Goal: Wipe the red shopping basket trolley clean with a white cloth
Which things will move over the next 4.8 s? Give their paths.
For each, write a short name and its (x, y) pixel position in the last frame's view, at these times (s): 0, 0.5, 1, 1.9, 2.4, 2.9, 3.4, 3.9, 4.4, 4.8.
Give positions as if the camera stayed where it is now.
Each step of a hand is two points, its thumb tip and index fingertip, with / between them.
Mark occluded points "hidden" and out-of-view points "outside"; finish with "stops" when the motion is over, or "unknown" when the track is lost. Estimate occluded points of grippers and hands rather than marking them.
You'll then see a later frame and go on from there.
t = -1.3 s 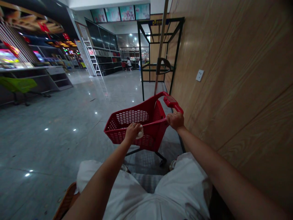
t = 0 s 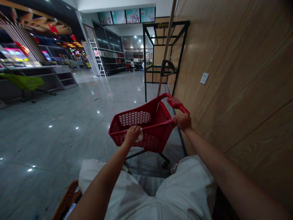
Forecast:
red shopping basket trolley: (146, 128) (143, 127) (145, 126) (147, 123) (150, 123) (158, 121) stops
white cloth: (140, 135) (156, 130) (131, 137) (133, 146) (141, 145) (149, 140) (155, 141) (154, 136) (155, 136) (149, 136)
left hand: (140, 131)/(142, 129) (156, 126)/(156, 124) (132, 131)/(133, 130) (135, 144)/(137, 140) (141, 144)/(144, 141) (149, 133)/(153, 129) (156, 144)/(156, 136) (158, 141)/(156, 137) (157, 142)/(158, 136) (150, 140)/(152, 139)
right hand: (173, 117)/(174, 119) (171, 116)/(172, 118) (167, 118)/(166, 117) (161, 127)/(158, 119) (150, 143)/(146, 142) (153, 142)/(154, 141) (158, 142)/(159, 141) (159, 143)/(158, 140) stops

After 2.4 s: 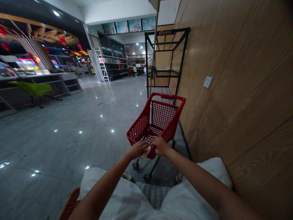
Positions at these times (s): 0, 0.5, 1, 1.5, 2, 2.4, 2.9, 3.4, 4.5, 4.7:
red shopping basket trolley: (154, 128) (162, 126) (163, 127) (164, 126) (164, 127) (164, 126) (164, 126) (158, 122) (145, 110) (143, 111)
white cloth: (145, 152) (153, 146) (160, 147) (159, 142) (160, 141) (153, 142) (149, 141) (151, 141) (147, 115) (147, 111)
left hand: (146, 150)/(148, 147) (153, 139)/(157, 134) (161, 150)/(161, 141) (162, 147)/(161, 143) (161, 148)/(163, 141) (155, 146)/(156, 145) (151, 146)/(153, 142) (151, 145)/(154, 141) unknown
right hand: (155, 149)/(150, 147) (158, 148)/(159, 147) (163, 148)/(163, 147) (164, 149)/(163, 146) (164, 148)/(161, 142) (165, 147)/(162, 144) (165, 147)/(162, 144) (164, 145)/(160, 142) (158, 127)/(157, 124) (158, 127)/(156, 124)

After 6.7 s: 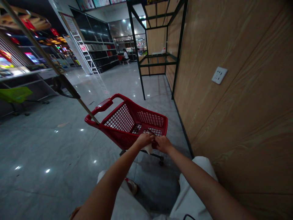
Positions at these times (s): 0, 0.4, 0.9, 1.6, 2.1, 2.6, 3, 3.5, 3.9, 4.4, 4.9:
red shopping basket trolley: (131, 123) (130, 125) (132, 129) (134, 131) (135, 129) (143, 129) (142, 127) (146, 126) (151, 121) (158, 114) (157, 111)
white cloth: (148, 145) (139, 147) (130, 148) (127, 150) (141, 148) (119, 143) (115, 138) (108, 136) (133, 123) (144, 116) (149, 116)
left hand: (152, 141)/(152, 138) (145, 141)/(144, 138) (134, 138)/(133, 136) (128, 139)/(127, 139) (142, 138)/(143, 135) (114, 151)/(121, 147) (111, 132)/(115, 131) (104, 125)/(109, 125) (137, 126)/(140, 123) (150, 113)/(154, 110) (156, 113)/(157, 110)
right hand: (156, 145)/(154, 141) (155, 145)/(154, 141) (164, 141)/(162, 136) (160, 139)/(157, 132) (161, 138)/(157, 131) (166, 133)/(167, 124) (127, 140)/(124, 130) (141, 136)/(133, 132) (158, 126)/(154, 119) (149, 119)/(154, 121) (160, 120)/(163, 121)

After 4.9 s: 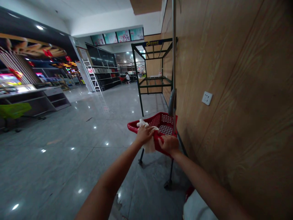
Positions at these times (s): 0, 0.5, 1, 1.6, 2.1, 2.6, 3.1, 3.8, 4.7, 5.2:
red shopping basket trolley: (156, 130) (155, 131) (150, 135) (147, 136) (148, 137) (152, 135) (148, 140) (144, 144) (144, 146) (144, 147)
white cloth: (148, 134) (151, 139) (140, 144) (136, 146) (127, 153) (149, 155) (156, 154) (158, 153) (143, 163) (138, 126)
left hand: (155, 131)/(155, 129) (154, 133)/(156, 130) (140, 137)/(141, 135) (136, 139)/(138, 137) (128, 141)/(129, 143) (146, 146)/(146, 149) (154, 149)/(156, 148) (160, 150)/(161, 144) (143, 154)/(144, 153) (140, 135)/(143, 129)
right hand: (159, 139)/(161, 139) (166, 138)/(167, 141) (165, 141)/(164, 142) (162, 141)/(161, 141) (166, 139)/(166, 141) (176, 132)/(173, 130) (171, 142)/(168, 144) (163, 146)/(166, 148) (168, 144)/(172, 146) (167, 144)/(170, 146)

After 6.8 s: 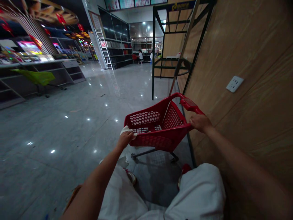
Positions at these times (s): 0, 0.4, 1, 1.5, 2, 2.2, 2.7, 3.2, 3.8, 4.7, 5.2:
red shopping basket trolley: (158, 126) (165, 129) (171, 134) (174, 144) (168, 143) (166, 143) (161, 142) stops
white cloth: (127, 132) (139, 146) (140, 140) (156, 163) (157, 163) (163, 166) (157, 168) (151, 167) (152, 166) (150, 166) (148, 164)
left hand: (135, 136)/(134, 136) (150, 148)/(149, 146) (146, 146)/(146, 144) (165, 169)/(163, 168) (169, 169)/(167, 169) (168, 172)/(169, 169) (166, 171)/(164, 170) (152, 165)/(151, 167) (153, 166)/(152, 167) (162, 169)/(160, 168) (155, 171)/(156, 167)
right hand: (189, 120)/(191, 122) (155, 144)/(153, 142) (169, 146)/(168, 150) (172, 172)/(173, 179) (172, 167)/(173, 172) (173, 164)/(174, 168) (169, 162)/(169, 165) (165, 166)/(165, 164) (157, 176)/(159, 173) (165, 169)/(164, 168) (164, 171)/(163, 169)

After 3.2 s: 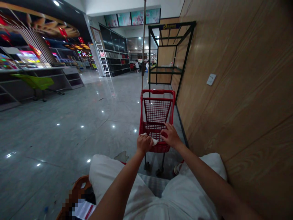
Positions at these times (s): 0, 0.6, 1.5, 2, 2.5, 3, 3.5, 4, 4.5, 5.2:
white cloth: (151, 140) (152, 139) (150, 138) (148, 138) (149, 139) (150, 140) (150, 140) (152, 140) (151, 139) (152, 134)
left hand: (152, 138)/(151, 140) (153, 139)/(152, 140) (160, 139)/(158, 140) (154, 143)/(155, 140) (150, 144)/(154, 140) (152, 144)/(154, 141) (154, 144)/(156, 142) (158, 145)/(159, 142) (158, 145)/(160, 141) (154, 141)/(156, 137)
right hand: (161, 135)/(161, 134) (156, 136)/(157, 135) (162, 141)/(161, 142) (162, 142)/(160, 142) (162, 144)/(162, 143) (164, 147)/(161, 143) (162, 146)/(160, 142) (162, 147)/(161, 142) (161, 146)/(161, 142) (171, 142)/(170, 138)

